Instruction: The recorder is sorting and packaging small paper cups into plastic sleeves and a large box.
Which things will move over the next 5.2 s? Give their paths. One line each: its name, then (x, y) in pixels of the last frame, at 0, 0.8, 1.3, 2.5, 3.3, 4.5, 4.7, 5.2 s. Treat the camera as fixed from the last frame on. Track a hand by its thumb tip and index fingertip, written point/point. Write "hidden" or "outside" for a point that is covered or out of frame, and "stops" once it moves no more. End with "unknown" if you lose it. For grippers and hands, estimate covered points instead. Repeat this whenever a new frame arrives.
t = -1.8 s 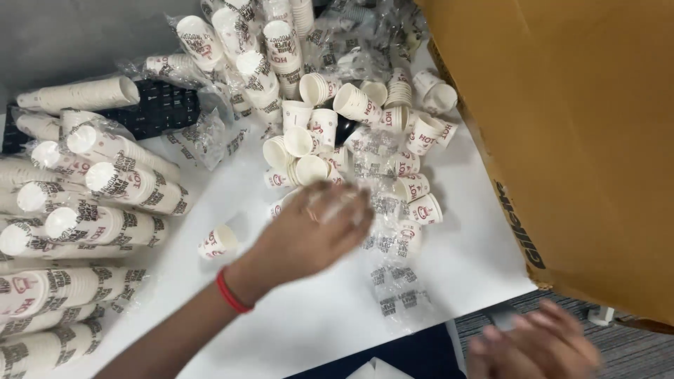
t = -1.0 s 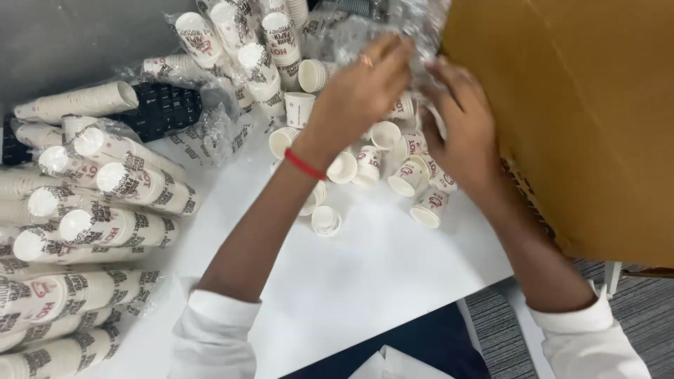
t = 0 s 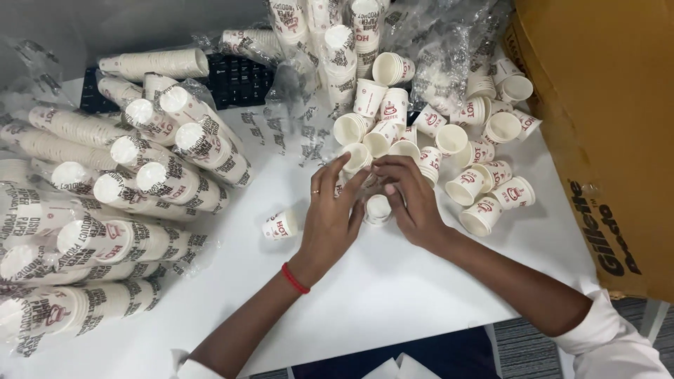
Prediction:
tall stack of paper cups: (378, 208) (378, 208) (378, 208) (378, 208) (386, 211) (395, 222) stops
short stack of paper cups: (353, 185) (372, 174) (386, 204) hidden hidden hidden hidden hidden
white paper cup with red print: hidden (351, 221) (360, 211) (353, 213) (379, 209) hidden hidden hidden
short stack of paper cups: (429, 165) (429, 165) (429, 165) (429, 165) (431, 174) (415, 222) (441, 205) hidden
left hand: (360, 203)/(361, 169) (349, 190)/(338, 161) (373, 214)/(359, 169) (361, 230)/(352, 195) (386, 225)/(389, 187) (405, 247)/(403, 201) (410, 246)/(403, 208) (405, 247)/(394, 200)
right hand: (385, 187)/(377, 173) (396, 196)/(391, 171) (382, 224)/(388, 194) (445, 194)/(443, 173) (440, 176)/(432, 155) (398, 249)/(414, 200) (415, 232)/(450, 186) (383, 246)/(382, 204)

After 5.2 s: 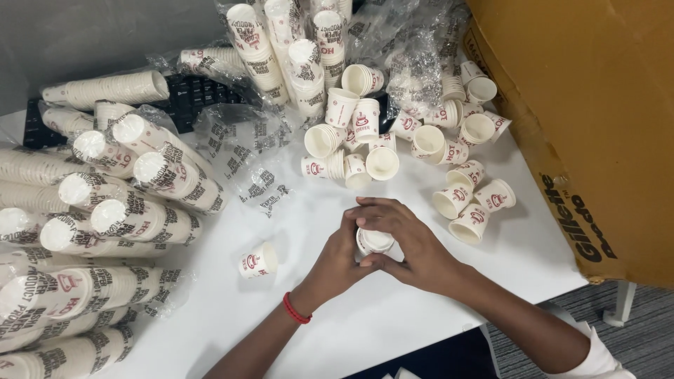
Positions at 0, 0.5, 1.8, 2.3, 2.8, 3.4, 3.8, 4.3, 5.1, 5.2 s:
short stack of paper cups: (382, 162) (382, 162) (370, 225) hidden hidden hidden hidden hidden hidden hidden
short stack of paper cups: hidden hidden (383, 157) (383, 157) (383, 157) (384, 162) (389, 211) hidden hidden hidden
left hand: (384, 261)/(369, 214) (389, 268)/(377, 224) (377, 257)/(359, 210) (369, 264)/(361, 208) (376, 261)/(359, 203) (378, 262)/(363, 207) (377, 262)/(362, 209) (376, 262)/(360, 208) (367, 267)/(358, 205) (360, 267)/(356, 203)
right hand: (363, 264)/(358, 221) (361, 197)/(353, 184) (369, 267)/(378, 194) (382, 269)/(411, 225) (425, 174)/(418, 164) (378, 173)/(378, 149) (394, 231)/(384, 194) (422, 192)/(413, 173) (392, 193)/(386, 184) (391, 201)/(384, 191)

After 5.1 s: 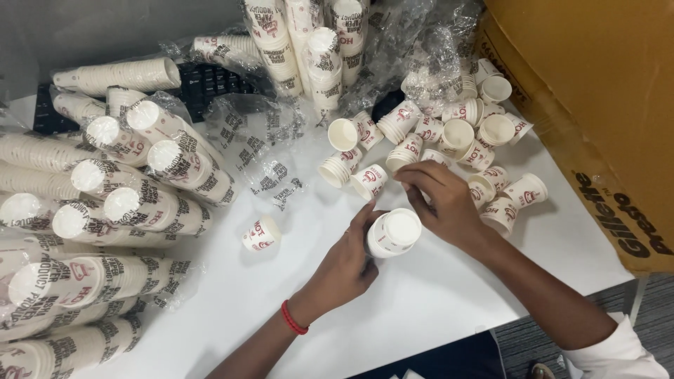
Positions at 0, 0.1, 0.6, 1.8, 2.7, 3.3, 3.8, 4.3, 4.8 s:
clear printed plastic sleeve: (258, 151) (258, 151) (258, 151) (258, 151) (273, 145) (267, 194) (262, 226) (313, 214) (312, 210)
white paper cup with red print: hidden hidden hidden hidden hidden (520, 281) (520, 281) (520, 281) (508, 336)
left hand: (379, 263)/(371, 200) (371, 264)/(369, 198) (369, 259)/(371, 200) (305, 211)/(311, 187) (281, 191)/(287, 182) (254, 244)/(225, 225) (248, 309)/(203, 313) (311, 296)/(292, 297) (296, 286)/(275, 281)
right hand: (406, 188)/(399, 178) (404, 196)/(398, 186) (397, 201)/(392, 189) (430, 192)/(420, 188) (433, 195)/(423, 191) (464, 206)/(460, 205) (596, 263)/(603, 256) (484, 324)/(500, 280) (429, 352)/(426, 333)

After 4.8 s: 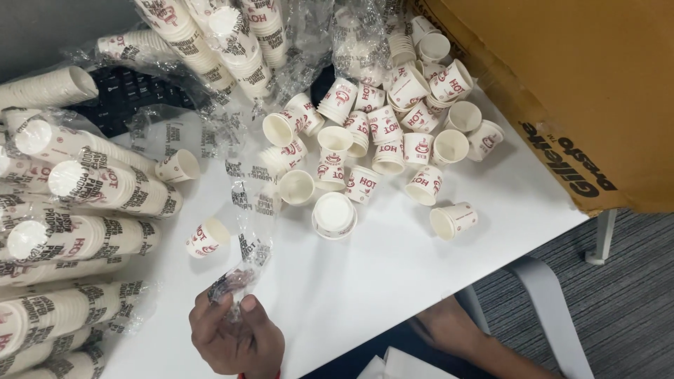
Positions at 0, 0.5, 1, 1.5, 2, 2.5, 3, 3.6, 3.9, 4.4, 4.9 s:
white paper cup with red print: (450, 307) (461, 334) (472, 171) (473, 159) (462, 170) (489, 172) (487, 179) (485, 186) stops
white paper cup with red print: (453, 220) (453, 220) (453, 220) (481, 195) (455, 187) stops
white paper cup with HOT print: (424, 185) (424, 185) (424, 185) (424, 185) (424, 185) (424, 185) (410, 187) (416, 207) (415, 201) (414, 191) (419, 190)
right hand: (409, 326)/(403, 308) (467, 352)/(441, 327) (452, 221)/(462, 184) (466, 210)/(493, 177) (466, 204)/(465, 175) (479, 189)/(485, 158) (420, 201)/(418, 167) (417, 218)/(396, 191) (403, 249)/(384, 219) (394, 216)/(387, 188) (381, 208)/(353, 186)

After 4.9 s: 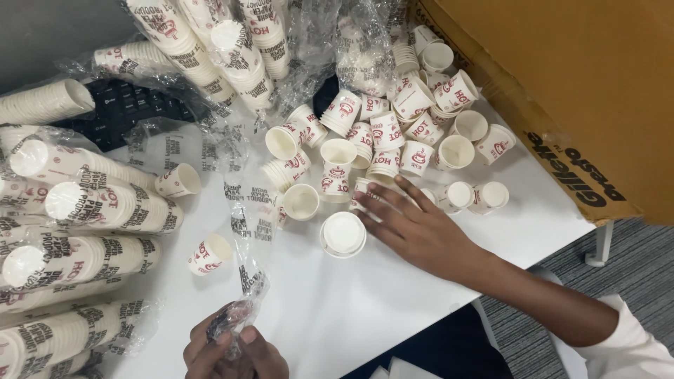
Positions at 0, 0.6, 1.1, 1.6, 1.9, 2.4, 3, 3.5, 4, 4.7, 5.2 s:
tall stack of paper cups: (342, 235) (342, 235) (342, 235) (342, 235) (342, 235) (342, 235) (342, 235) (342, 235) (351, 265) (323, 241) (338, 251)
clear printed plastic sleeve: (250, 237) (248, 238) (310, 284) (391, 346) (407, 334) (357, 373) (418, 305) (286, 268) (346, 273) (322, 249) (337, 260)
white paper cup with HOT print: (365, 195) (389, 206) (391, 230) stops
right hand: (390, 227)/(362, 205) (390, 223)/(402, 207) (400, 310)/(404, 310) outside/(391, 340) (401, 333)/(393, 316) (365, 350)/(348, 323) (426, 277)/(401, 264) (378, 261)/(363, 247) (375, 286)/(367, 269) (357, 300)/(355, 271) (376, 298)/(386, 297)

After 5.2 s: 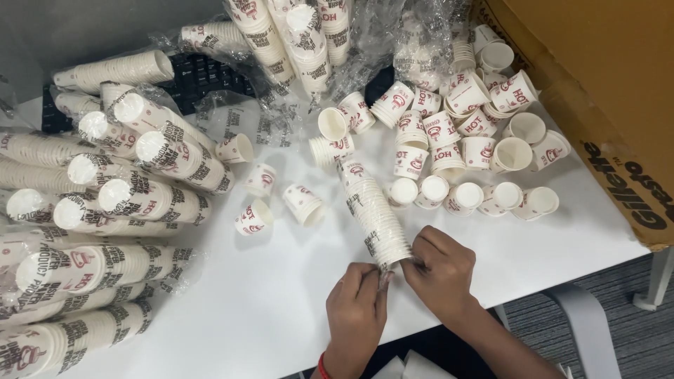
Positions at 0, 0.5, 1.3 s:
tall stack of paper cups: (374, 214) (367, 223) (343, 345)
clear printed plastic sleeve: (374, 216) (370, 227) (345, 348)
left hand: (389, 277)/(382, 275) (376, 291)/(368, 280) (393, 303)/(376, 284)
right hand: (405, 257)/(416, 254) (404, 272)/(414, 263) (397, 301)/(395, 290)

